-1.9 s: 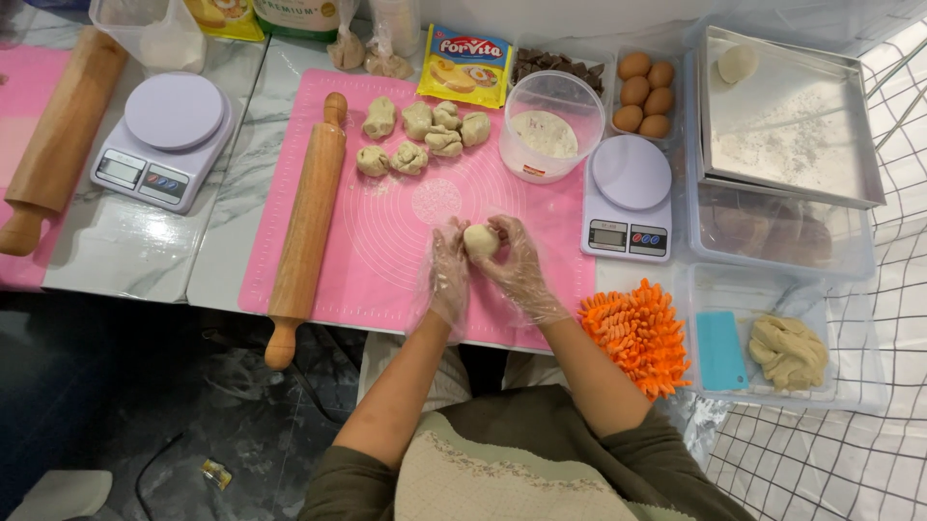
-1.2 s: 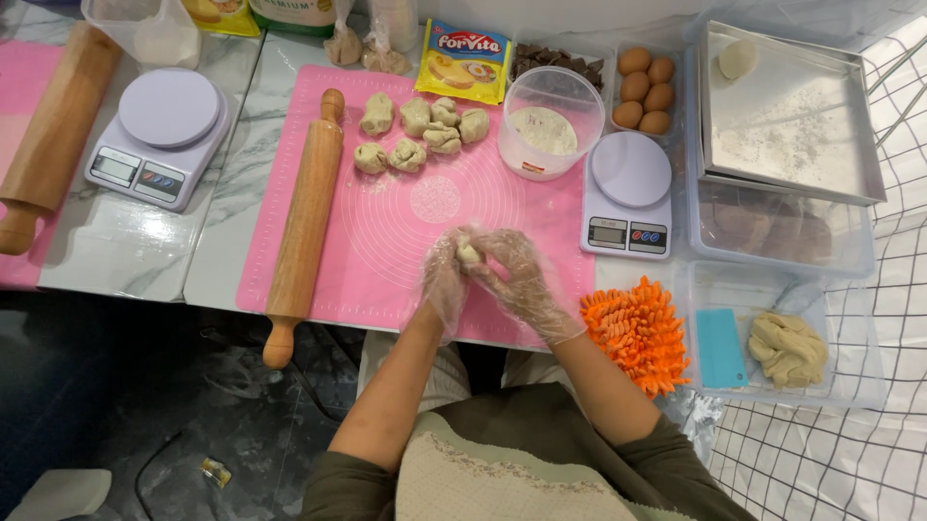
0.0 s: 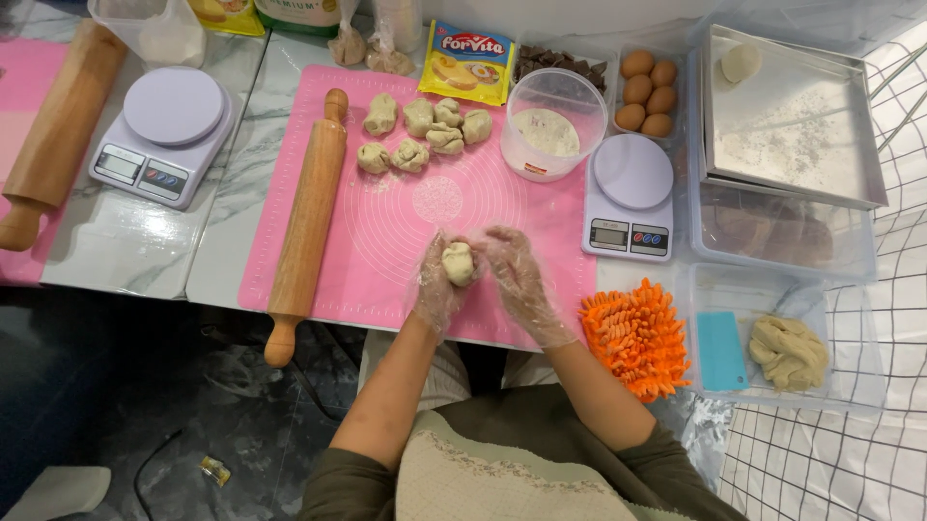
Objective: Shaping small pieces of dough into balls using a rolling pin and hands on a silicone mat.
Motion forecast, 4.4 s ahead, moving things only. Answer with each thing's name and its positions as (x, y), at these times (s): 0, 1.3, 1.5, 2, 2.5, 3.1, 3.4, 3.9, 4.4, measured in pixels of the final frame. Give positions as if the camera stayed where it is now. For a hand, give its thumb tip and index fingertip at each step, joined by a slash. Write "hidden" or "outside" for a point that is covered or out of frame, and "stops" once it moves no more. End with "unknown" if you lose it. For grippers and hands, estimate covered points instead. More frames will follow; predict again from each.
small dough ball: (458, 262) (452, 265) (459, 261) (473, 250) (461, 242) (464, 257) (465, 260) (484, 278) (469, 269)
left hand: (442, 232)/(463, 237) (435, 230)/(449, 248) (443, 230)/(465, 227) (462, 241)/(465, 234) (459, 231)/(469, 228) (457, 234)/(474, 240) (466, 238)/(483, 244) (485, 246)/(496, 256) (463, 241)/(480, 249)
right hand: (491, 252)/(475, 242) (470, 263)/(463, 251) (454, 273)/(465, 239) (476, 254)/(478, 231) (476, 259)/(478, 235) (470, 271)/(479, 254) (469, 271)/(471, 261) (486, 247)/(483, 241) (454, 288)/(462, 253)

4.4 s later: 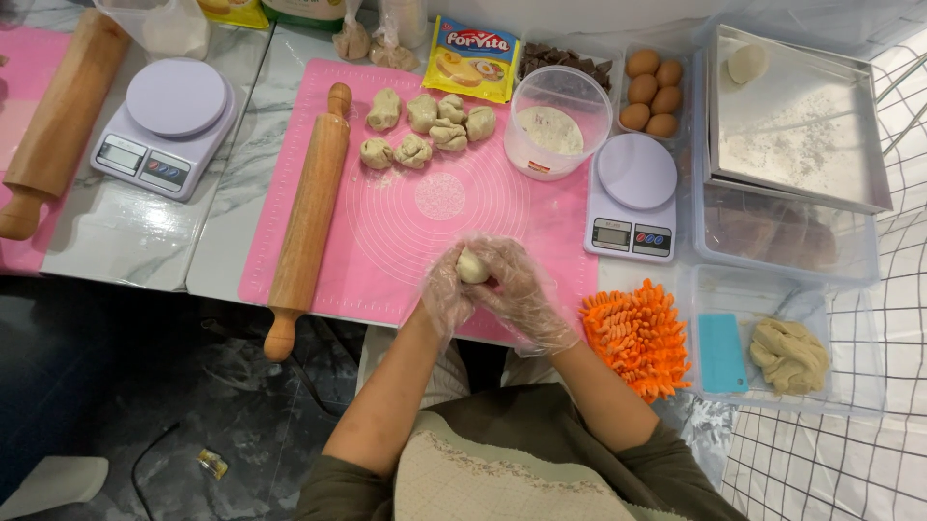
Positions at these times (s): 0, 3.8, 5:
small dough ball: (472, 266) (465, 247) (481, 240)
left hand: (467, 238)/(484, 247) (398, 237)/(397, 203) (457, 255)/(465, 223)
right hand: (458, 285)/(466, 250) (453, 255)/(450, 237) (482, 239)/(488, 224)

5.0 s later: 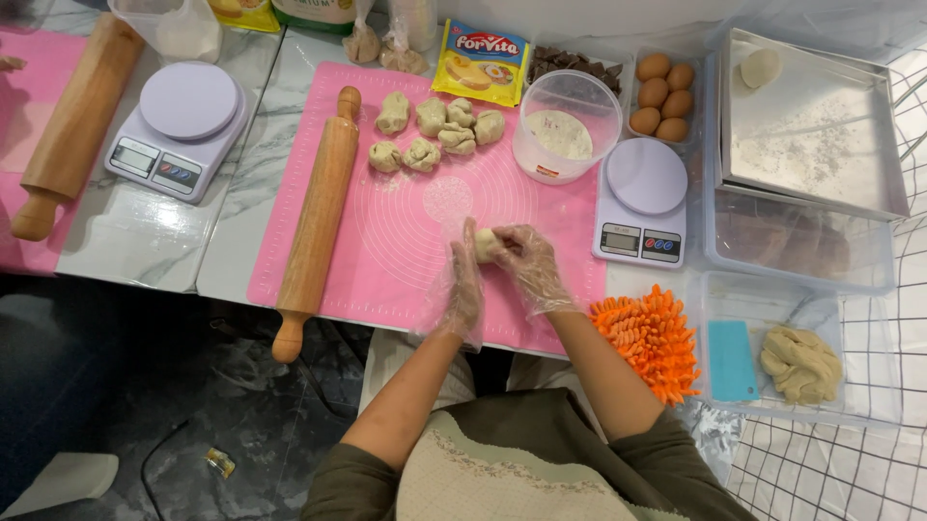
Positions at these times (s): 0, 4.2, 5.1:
small dough ball: (487, 245) (500, 230) (490, 236)
left hand: (463, 260)/(470, 228) (473, 245)/(478, 211) (465, 231)/(458, 219)
right hand: (487, 245)/(494, 229) (516, 187)/(493, 184) (481, 254)/(482, 216)

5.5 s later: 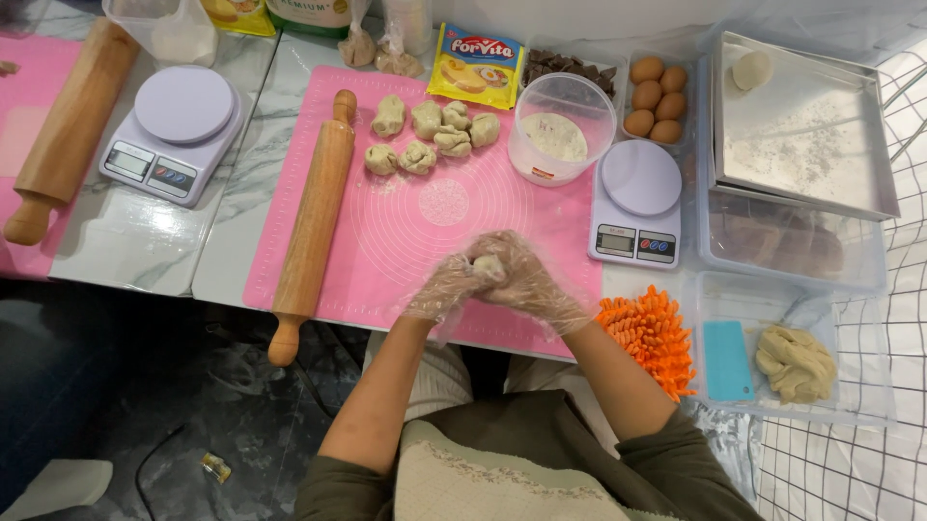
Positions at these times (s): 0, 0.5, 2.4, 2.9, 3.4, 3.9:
small dough ball: (488, 268) (492, 269) (484, 254) (481, 251) (475, 255) (486, 248)
left hand: (509, 278)/(494, 264) (460, 244)/(495, 253) (464, 269)/(462, 238) (406, 255)/(417, 219) (422, 251)/(431, 227) (452, 263)/(452, 232)
right hand: (460, 291)/(464, 254) (465, 270)/(480, 253) (515, 218)/(483, 199) (485, 239)/(487, 214) (460, 263)/(473, 239) (517, 202)/(484, 210)

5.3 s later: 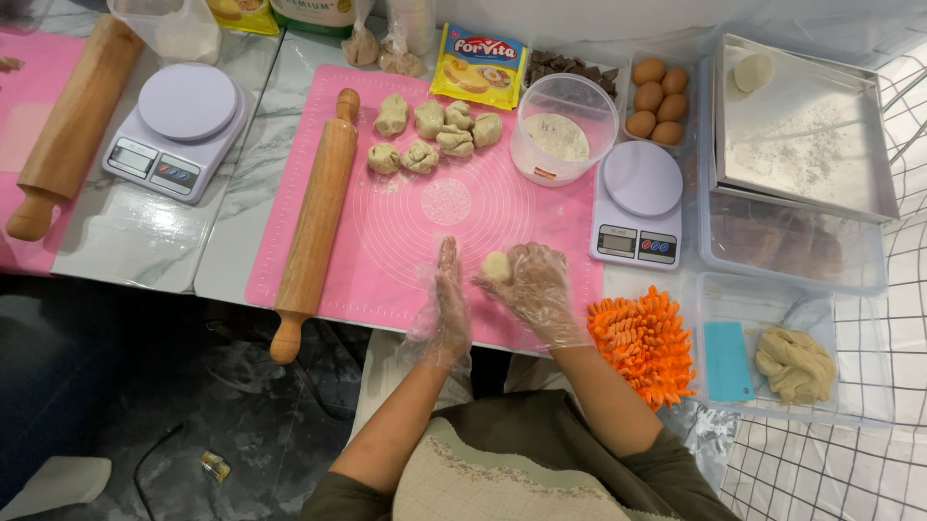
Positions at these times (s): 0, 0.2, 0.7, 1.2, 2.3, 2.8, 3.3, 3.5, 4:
small dough ball: (495, 268) (498, 269) (501, 255) (494, 257) (503, 265) (496, 248) (478, 255) (478, 254) (484, 248)
left hand: (455, 272)/(446, 242) (456, 293)/(452, 261) (485, 247)/(470, 217) (463, 278)/(458, 243) (484, 276)/(487, 250) (475, 249)/(470, 223) (441, 266)/(444, 231) (447, 275)/(449, 238) (447, 242)/(445, 210)
right hand: (476, 285)/(513, 263) (519, 241)/(511, 232) (528, 239)/(508, 219) (530, 224)/(507, 206) (517, 239)/(509, 209) (547, 234)/(536, 212) (492, 228)/(481, 201) (494, 229)/(484, 199) (519, 234)/(522, 205)

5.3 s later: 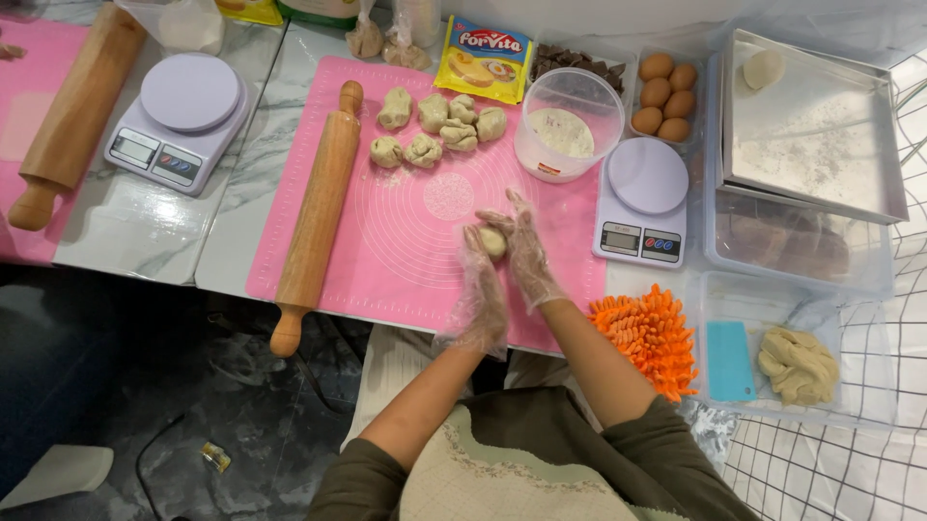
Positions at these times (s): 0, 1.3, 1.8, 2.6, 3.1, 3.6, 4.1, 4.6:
small dough ball: (491, 242) (488, 243) (489, 236) (490, 224) (494, 231) (471, 241) (485, 234) hidden
left hand: (476, 263)/(473, 233) (409, 249)/(403, 215) (416, 252)/(418, 216) (473, 233)/(474, 205) (487, 257)/(477, 217) (424, 236)/(447, 201) (430, 242)/(450, 207) (445, 232)/(437, 207)
right hand: (527, 214)/(509, 191) (481, 260)/(487, 235) (462, 226)/(475, 203) (536, 210)/(522, 189) (489, 232)/(513, 201) (450, 252)/(469, 222) (473, 241)/(485, 226) (487, 241)/(492, 226)

